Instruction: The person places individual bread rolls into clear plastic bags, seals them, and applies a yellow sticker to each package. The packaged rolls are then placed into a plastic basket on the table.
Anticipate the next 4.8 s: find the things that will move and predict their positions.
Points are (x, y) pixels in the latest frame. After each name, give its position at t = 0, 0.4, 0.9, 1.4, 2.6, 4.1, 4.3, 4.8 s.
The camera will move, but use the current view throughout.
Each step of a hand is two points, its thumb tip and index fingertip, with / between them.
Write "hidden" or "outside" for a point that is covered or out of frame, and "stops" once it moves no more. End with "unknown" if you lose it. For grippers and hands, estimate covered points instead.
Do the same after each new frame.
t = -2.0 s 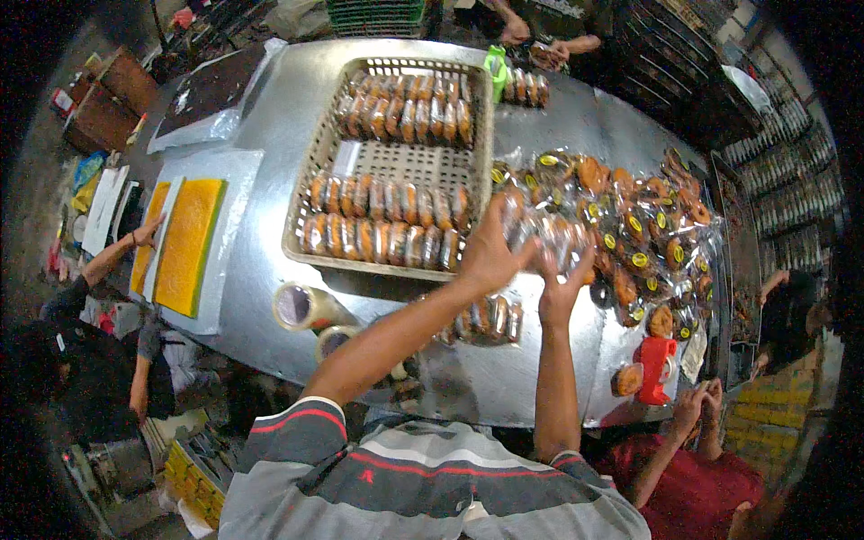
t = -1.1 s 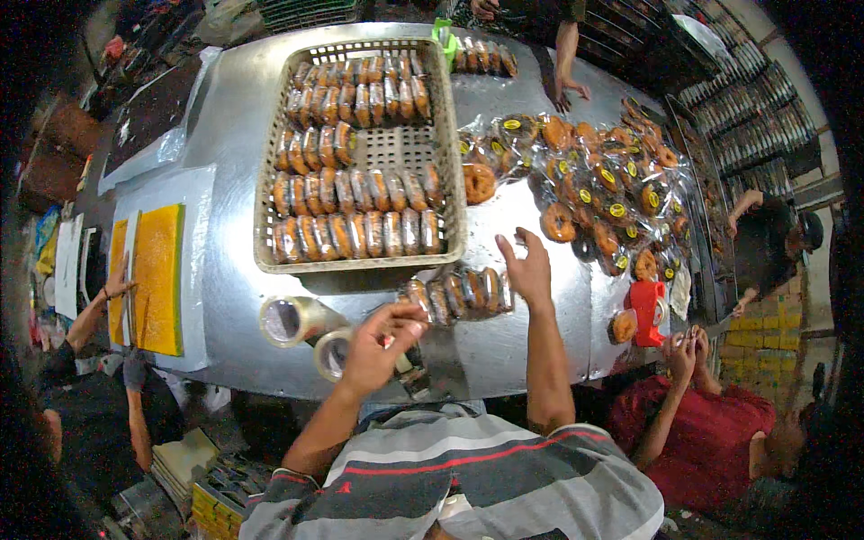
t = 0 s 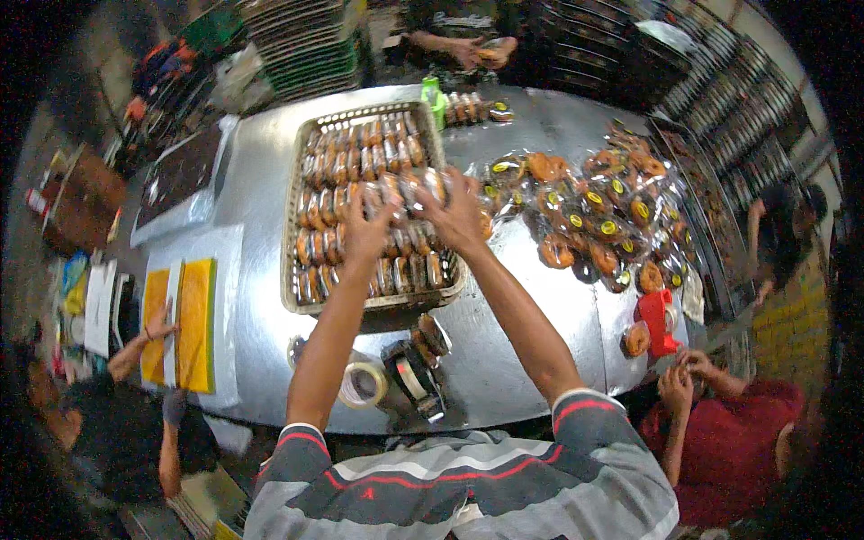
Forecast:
bagged ring-shaped bread roll: hidden hidden (578, 233) (529, 372) (430, 421) (400, 430) (413, 429) (433, 441)
left hand: (389, 204)/(359, 186) (359, 213)/(359, 213) (472, 333)/(475, 335) (531, 380)/(534, 358) (437, 419)/(423, 396) (401, 424)/(404, 403) (422, 436)/(421, 404) (408, 412)/(435, 408)
right hand: (416, 197)/(452, 169) (441, 210)/(463, 191) (566, 226)/(573, 220) (539, 348)/(546, 333) (444, 414)/(431, 407) (440, 418)/(451, 418) (440, 429)/(448, 430) (441, 435)/(451, 409)

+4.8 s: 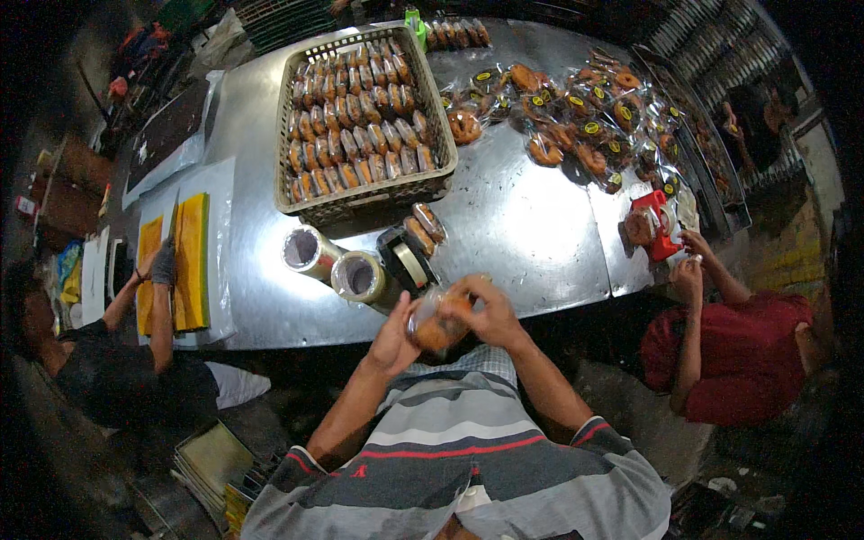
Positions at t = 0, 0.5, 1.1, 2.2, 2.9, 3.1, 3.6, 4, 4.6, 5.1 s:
bagged ring-shaped bread roll: (436, 324) (450, 210) (463, 209) stops
bagged ring-shaped bread roll: (544, 148) (544, 148) (544, 152) (428, 314) (424, 332) (426, 325) (424, 334) (404, 309) (401, 302) (456, 279)
black tape dispenser: (408, 262) (407, 261) (413, 234) stops
left hand: (408, 293)/(437, 293) (394, 255)/(384, 245) (455, 227)/(440, 213) (412, 284)/(422, 281) (433, 310)/(429, 300) (429, 300)/(427, 301) (414, 299)/(408, 305) (393, 297)/(396, 281) (414, 318)/(408, 285) (417, 254)/(436, 251)
right hand: (444, 315)/(453, 288) (455, 231)/(455, 205) (532, 163)/(556, 154) (438, 280)/(444, 281) (436, 292)/(431, 283) (438, 284)/(441, 281) (424, 315)/(427, 316) (418, 276)/(426, 275) (426, 307)/(434, 313) (463, 270)/(468, 246)

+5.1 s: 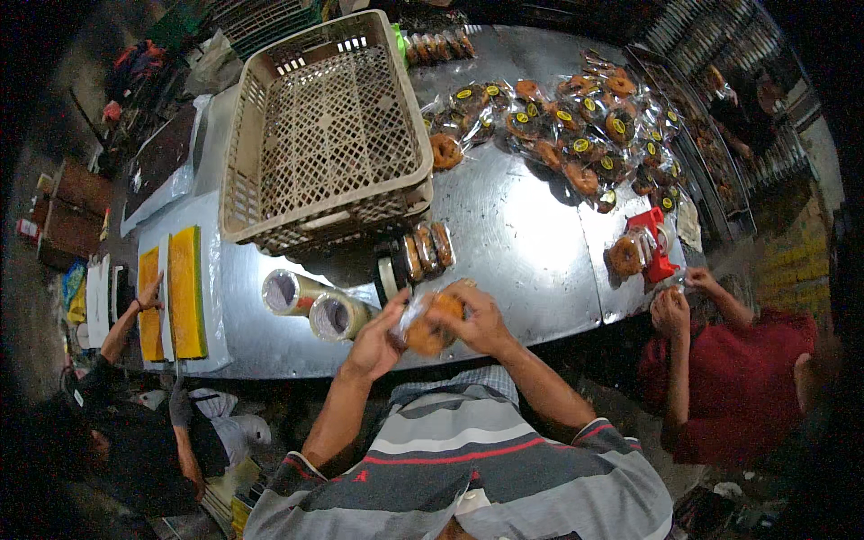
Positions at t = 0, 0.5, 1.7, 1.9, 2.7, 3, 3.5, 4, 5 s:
bagged ring-shaped bread roll: (429, 324) (472, 261) (456, 237) stops
bagged ring-shaped bread roll: hidden (447, 150) (399, 323) (397, 326) (390, 352) (392, 374) (384, 352) (358, 340) (489, 226)
left hand: (390, 299)/(411, 292) (467, 151)/(449, 148) (376, 289)/(384, 282) (386, 303)/(370, 286) (396, 338)/(396, 333) (386, 334)/(390, 332) (381, 336)/(374, 320) (354, 332)/(357, 313) (464, 230)/(455, 217)
right hand: (435, 315)/(442, 288) (464, 272)/(473, 246) (404, 304)/(405, 285) (407, 307)/(395, 300) (401, 315)/(407, 309) (393, 342)/(399, 336) (388, 353)/(391, 336) (401, 333)/(408, 332) (478, 242)/(497, 219)

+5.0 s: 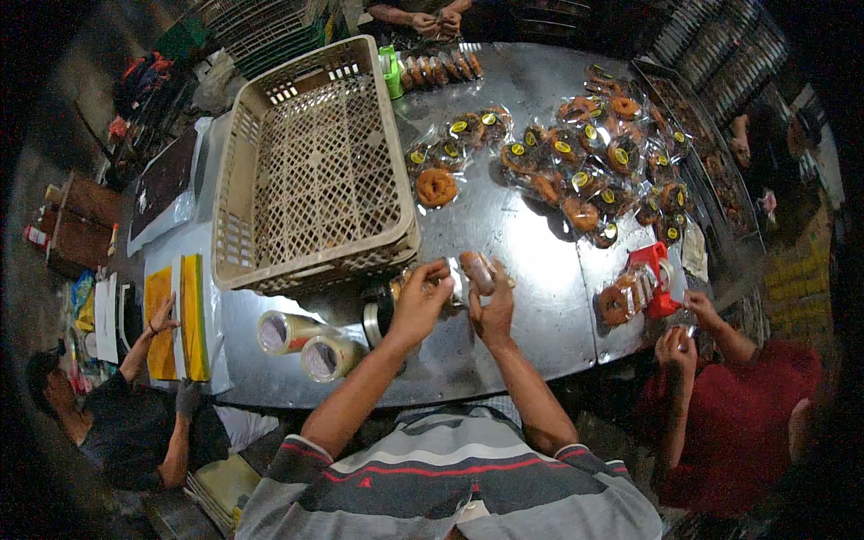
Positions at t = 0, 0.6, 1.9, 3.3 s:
bagged ring-shaped bread roll: (435, 186) (452, 189) (373, 416) (396, 421)
left hand: (450, 278)/(444, 262) (463, 203)/(452, 186) (352, 377)/(369, 386) (396, 390)/(385, 363)
right hand: (467, 288)/(486, 264) (506, 288)/(516, 271) (388, 392)/(390, 388) (414, 389)/(399, 384)

